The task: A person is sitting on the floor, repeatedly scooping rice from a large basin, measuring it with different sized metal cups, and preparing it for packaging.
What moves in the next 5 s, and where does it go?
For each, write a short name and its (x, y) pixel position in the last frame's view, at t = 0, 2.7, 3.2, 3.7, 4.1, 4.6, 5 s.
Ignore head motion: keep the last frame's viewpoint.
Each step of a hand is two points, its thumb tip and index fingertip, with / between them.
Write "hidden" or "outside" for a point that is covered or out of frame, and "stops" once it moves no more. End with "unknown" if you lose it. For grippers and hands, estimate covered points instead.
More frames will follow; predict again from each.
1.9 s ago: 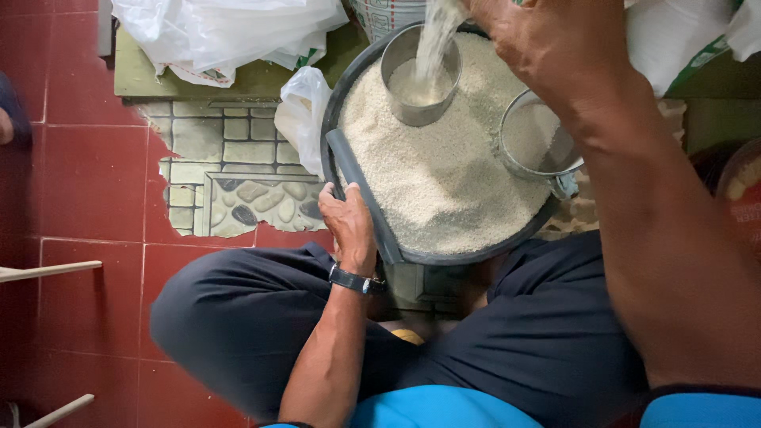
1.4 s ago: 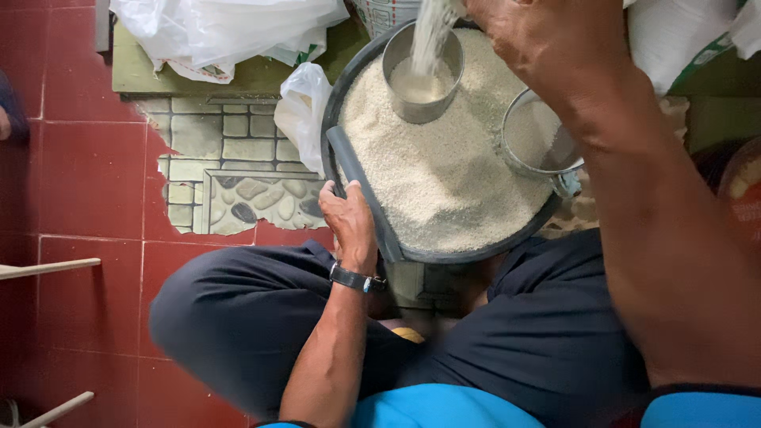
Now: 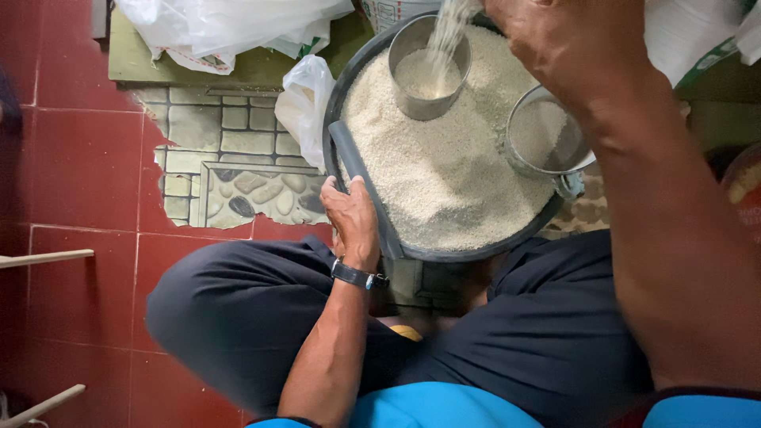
small metal measuring cup: hidden hidden hidden (474, 19) (387, 164) (368, 111) (372, 106)
left hand: (354, 181)/(332, 180) (356, 181)/(333, 179) (356, 180)/(333, 179) (336, 164)/(316, 154) (361, 150)/(365, 135) (349, 121)/(355, 125) (347, 94)/(346, 116)

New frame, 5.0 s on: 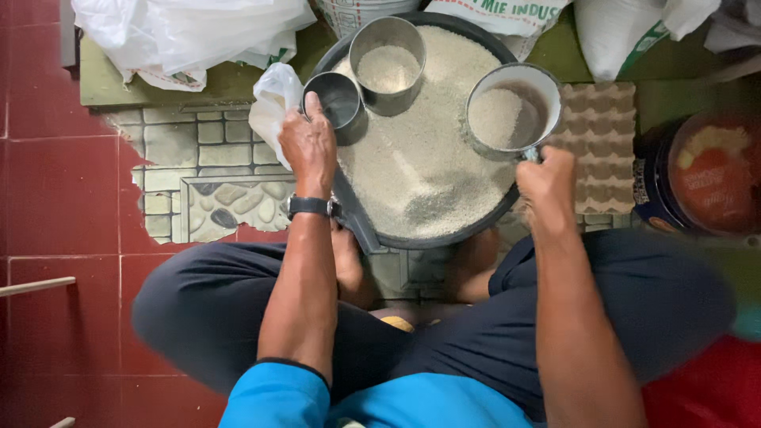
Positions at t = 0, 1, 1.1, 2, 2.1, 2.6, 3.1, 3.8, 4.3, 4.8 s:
small metal measuring cup: (334, 105) (330, 106) (330, 106) (330, 106) (330, 106) (330, 106) (329, 106) (383, 157) (410, 159) (412, 161)
green and white enamel mug: (512, 113) (531, 117) (528, 118) (452, 137) (454, 136) (469, 133) (483, 130) (511, 115) (540, 111) (528, 127)
left hand: (310, 95)/(312, 118) (388, 155)/(395, 150) (380, 165)/(379, 152) (399, 154)/(385, 134) (407, 151)/(393, 131) (472, 149)/(462, 120) (284, 96)/(277, 77) (352, 160)/(363, 160) (385, 167)/(388, 159) (396, 151)/(393, 157)
right hand: (535, 168)/(531, 167) (532, 153)/(539, 164) (510, 156)/(517, 163) (432, 179)/(440, 190) (435, 175)/(445, 186) (477, 162)/(474, 170) (495, 151)/(532, 182) (520, 143)/(551, 180) (545, 143)/(577, 188) (561, 144)/(608, 182)

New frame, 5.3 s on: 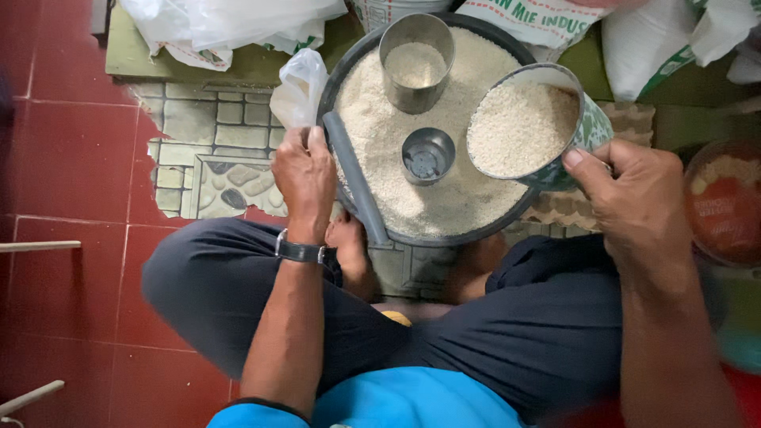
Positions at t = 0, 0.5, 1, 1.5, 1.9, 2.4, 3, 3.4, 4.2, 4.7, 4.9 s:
green and white enamel mug: (537, 125) (511, 121) (528, 108) (528, 109) (529, 107) (532, 103) (535, 102) (538, 102) (544, 101) (550, 97) (549, 97)
left hand: (312, 130)/(320, 141) (334, 168)/(324, 170) (338, 165)/(329, 170) (339, 167)/(334, 173) (340, 168)/(325, 170) stops
right hand: (572, 154)/(585, 188) (545, 147)/(574, 188) (555, 137)/(579, 180) (555, 139)/(576, 178) (556, 139)/(573, 173) (556, 138)/(572, 167) (554, 137)/(578, 171) stops

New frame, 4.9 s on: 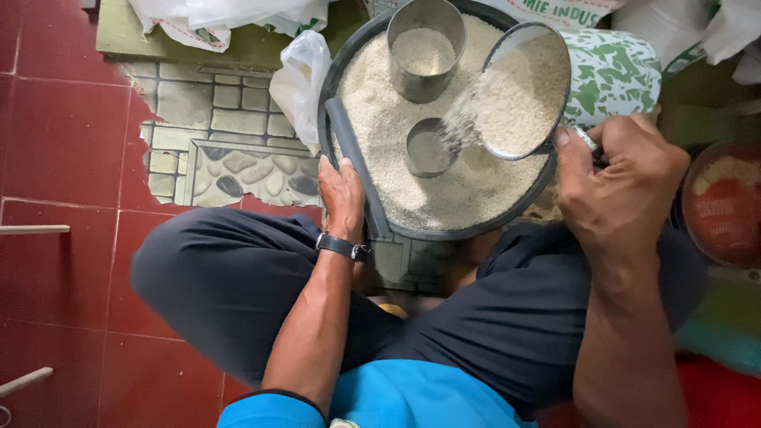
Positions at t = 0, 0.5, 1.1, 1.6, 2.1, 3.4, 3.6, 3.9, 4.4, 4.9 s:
right hand: (565, 125)/(596, 166) (559, 127)/(593, 172) (561, 128)/(596, 169) (554, 135)/(596, 176) (555, 134)/(600, 176) (554, 133)/(598, 174) (557, 130)/(600, 171) (553, 131)/(593, 169) (550, 130)/(596, 173) (542, 137)/(590, 176)

